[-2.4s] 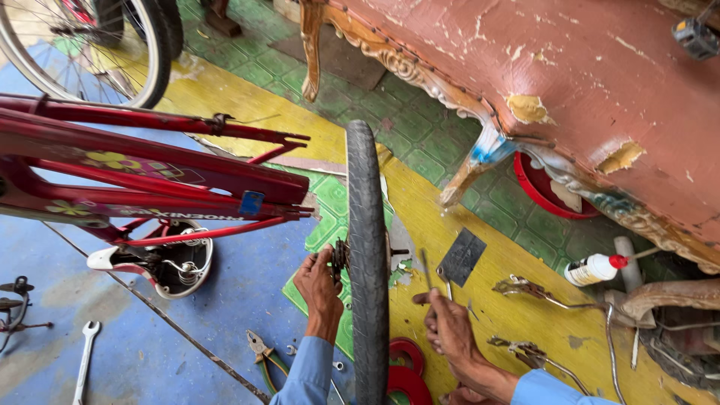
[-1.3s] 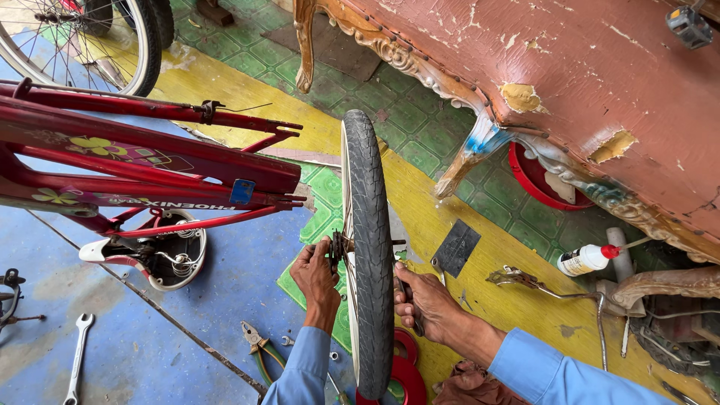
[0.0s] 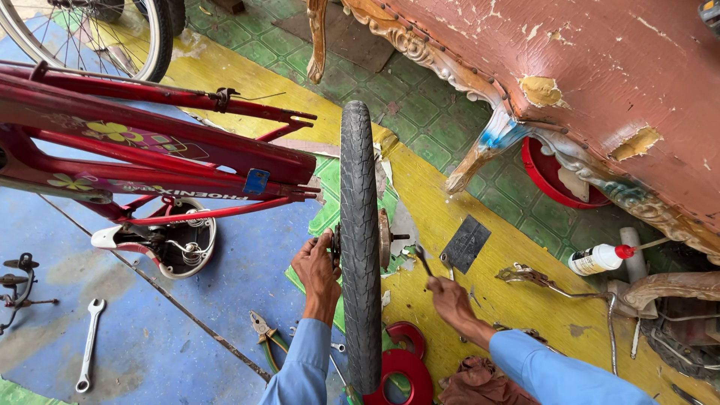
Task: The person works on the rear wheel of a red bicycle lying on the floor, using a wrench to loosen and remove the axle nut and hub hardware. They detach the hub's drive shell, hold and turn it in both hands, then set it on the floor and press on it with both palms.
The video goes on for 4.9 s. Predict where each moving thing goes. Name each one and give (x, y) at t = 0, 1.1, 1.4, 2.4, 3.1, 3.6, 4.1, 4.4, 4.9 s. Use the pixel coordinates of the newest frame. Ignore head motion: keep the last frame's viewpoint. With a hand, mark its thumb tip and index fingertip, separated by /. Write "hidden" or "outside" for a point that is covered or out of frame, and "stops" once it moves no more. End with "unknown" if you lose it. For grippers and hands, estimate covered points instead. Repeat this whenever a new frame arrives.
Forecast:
dark open-ended wrench: (431, 277) (431, 313) (431, 313) (431, 313) (431, 313) (431, 313) (431, 313) (432, 312) (424, 283)
right hand: (426, 273)/(421, 287) (400, 236)/(397, 245) (399, 242)/(397, 238) (400, 233)/(398, 241) (398, 240)/(396, 246) (398, 246)/(396, 242) (424, 303)/(439, 303) (421, 314)/(434, 308) (420, 279)/(413, 284)

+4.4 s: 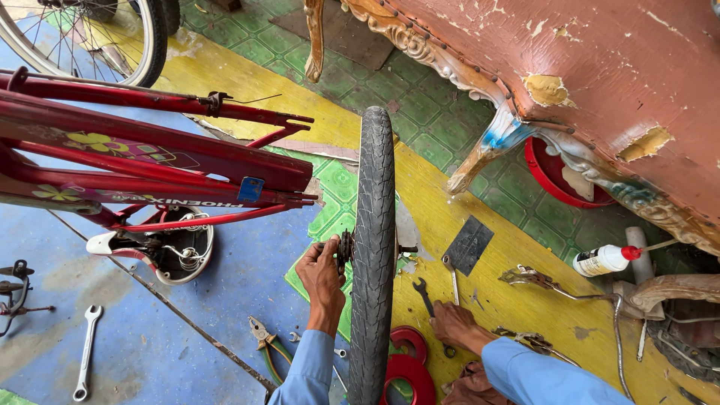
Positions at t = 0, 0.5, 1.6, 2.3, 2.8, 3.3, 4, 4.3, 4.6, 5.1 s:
bicycle rear wheel with grey tire: (372, 249) (373, 248) (358, 247) (366, 245) (363, 245) (368, 244) (373, 248) (384, 254) (388, 254) (378, 251)
dark open-ended wrench: (434, 316) (426, 287) (398, 296) (405, 295) (401, 292) (402, 283) (415, 226) (422, 215) (432, 195) (427, 270)
left hand: (333, 236)/(335, 250) (333, 234)/(335, 246) (327, 232)/(333, 236) (329, 232)/(332, 245) (329, 233)/(331, 243) (330, 232)/(332, 243) (334, 234)/(336, 244) (343, 233)/(345, 246) (346, 231)/(349, 243) (340, 230)/(341, 244)
right hand: (423, 317)/(436, 310) (421, 282)/(415, 286) (397, 286)/(386, 295) (403, 285)/(390, 285) (399, 278)/(384, 274) (394, 277)/(396, 279) (415, 223)/(405, 221) (417, 212)/(406, 196) (421, 200)/(434, 175) (416, 270)/(415, 257)

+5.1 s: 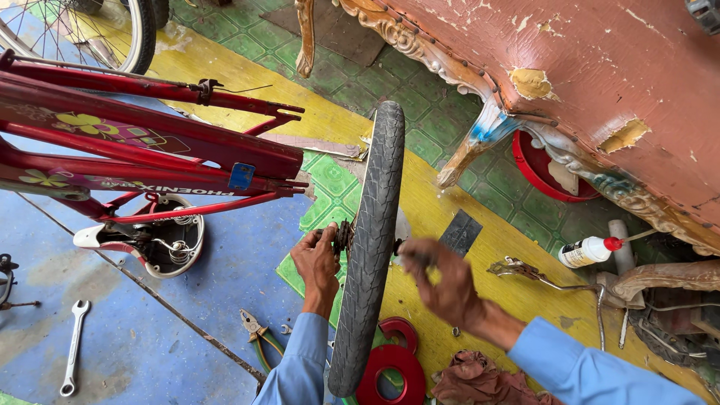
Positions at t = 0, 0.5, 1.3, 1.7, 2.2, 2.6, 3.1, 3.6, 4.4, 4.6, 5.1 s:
bicycle rear wheel with grey tire: (369, 244) (373, 244) (369, 243) (376, 238) (374, 251) (387, 253) (382, 251) (382, 250) (376, 250) stops
dark open-ended wrench: (416, 256) (401, 300) (392, 280) (412, 233) (408, 219) (445, 206) (466, 200) (445, 220) (436, 217) (426, 250) (392, 295)
left hand: (331, 224)/(332, 238) (334, 223)/(335, 237) (331, 223)/(333, 236) (331, 222)/(334, 234) (338, 226)/(337, 240) (347, 226)/(346, 240) (344, 224)/(341, 238) (344, 224)/(341, 240) (340, 224)/(339, 238) stops
right hand: (407, 260)/(405, 248) (396, 298)/(398, 265) (383, 278)/(383, 271) (407, 232)/(399, 225) (412, 230)/(390, 224) (442, 235)/(425, 228) (454, 204)/(454, 200) (441, 207)/(437, 220) (427, 217)/(422, 230) (415, 254)/(413, 254) (398, 313)/(395, 303)

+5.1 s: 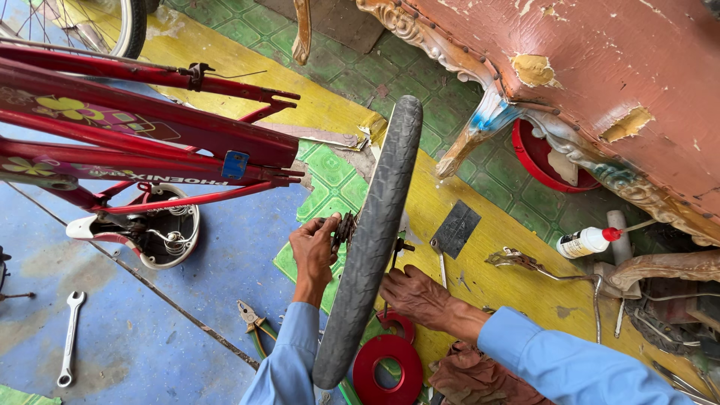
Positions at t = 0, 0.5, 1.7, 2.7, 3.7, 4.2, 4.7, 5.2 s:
dark open-ended wrench: (390, 286) (397, 294) (426, 200) (390, 288) (432, 208) (427, 207) (385, 287) (395, 289)
right hand: (395, 304)/(393, 294) (397, 311)/(385, 294) (421, 185)/(414, 198) (392, 295)/(389, 287) (429, 201)/(420, 210) (420, 204)/(414, 214) (388, 313)/(388, 304) (395, 312)/(391, 301)

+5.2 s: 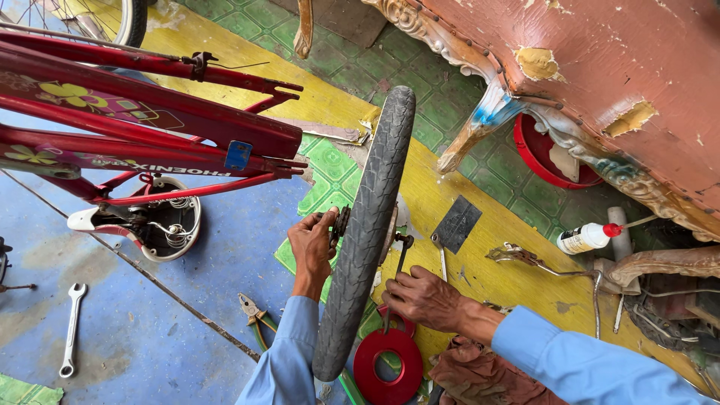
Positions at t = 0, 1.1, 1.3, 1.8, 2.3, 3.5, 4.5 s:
bicycle rear wheel with grey tire: (366, 231) (360, 229) (362, 230) (368, 231) (349, 229) (348, 229) (366, 231)
dark open-ended wrench: (396, 283) (423, 203) (425, 193) (427, 193) (388, 285) (401, 283) (429, 196)
right hand: (396, 306)/(392, 295) (428, 174)/(415, 184) (422, 172)/(410, 182) (423, 174)/(413, 185) (389, 296)/(385, 288) (416, 295)/(398, 287) (423, 179)/(415, 187)

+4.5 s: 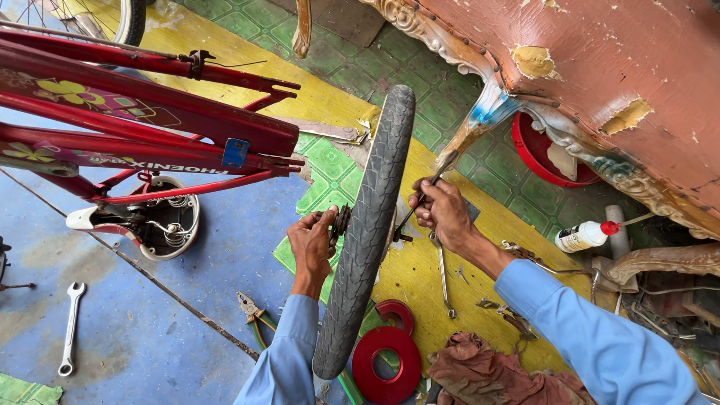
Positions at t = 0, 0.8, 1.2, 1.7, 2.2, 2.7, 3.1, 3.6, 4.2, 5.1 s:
bicycle rear wheel with grey tire: (364, 230) (382, 229) (371, 228) (377, 229) (372, 227) (362, 227) (363, 227) (358, 226) (403, 234) (394, 231)
dark open-ended wrench: (426, 194) (418, 279) (444, 286) (433, 303) stops
left hand: (333, 208)/(333, 222) (339, 205)/(339, 220) (335, 205)/(335, 219) (338, 205)/(338, 221) (336, 205)/(336, 220) (331, 206)/(331, 222) (332, 205)/(332, 220) (329, 206)/(330, 221) (357, 209)/(359, 221) (350, 205)/(352, 220)
right hand: (421, 177)/(413, 186) (400, 312)/(398, 315) (421, 275)/(430, 284) (398, 221)/(392, 249) (395, 237)/(394, 235) (398, 227)/(395, 242) (391, 229)/(393, 249) (391, 231)/(397, 251) (422, 242)/(414, 239) (410, 239)/(410, 242)

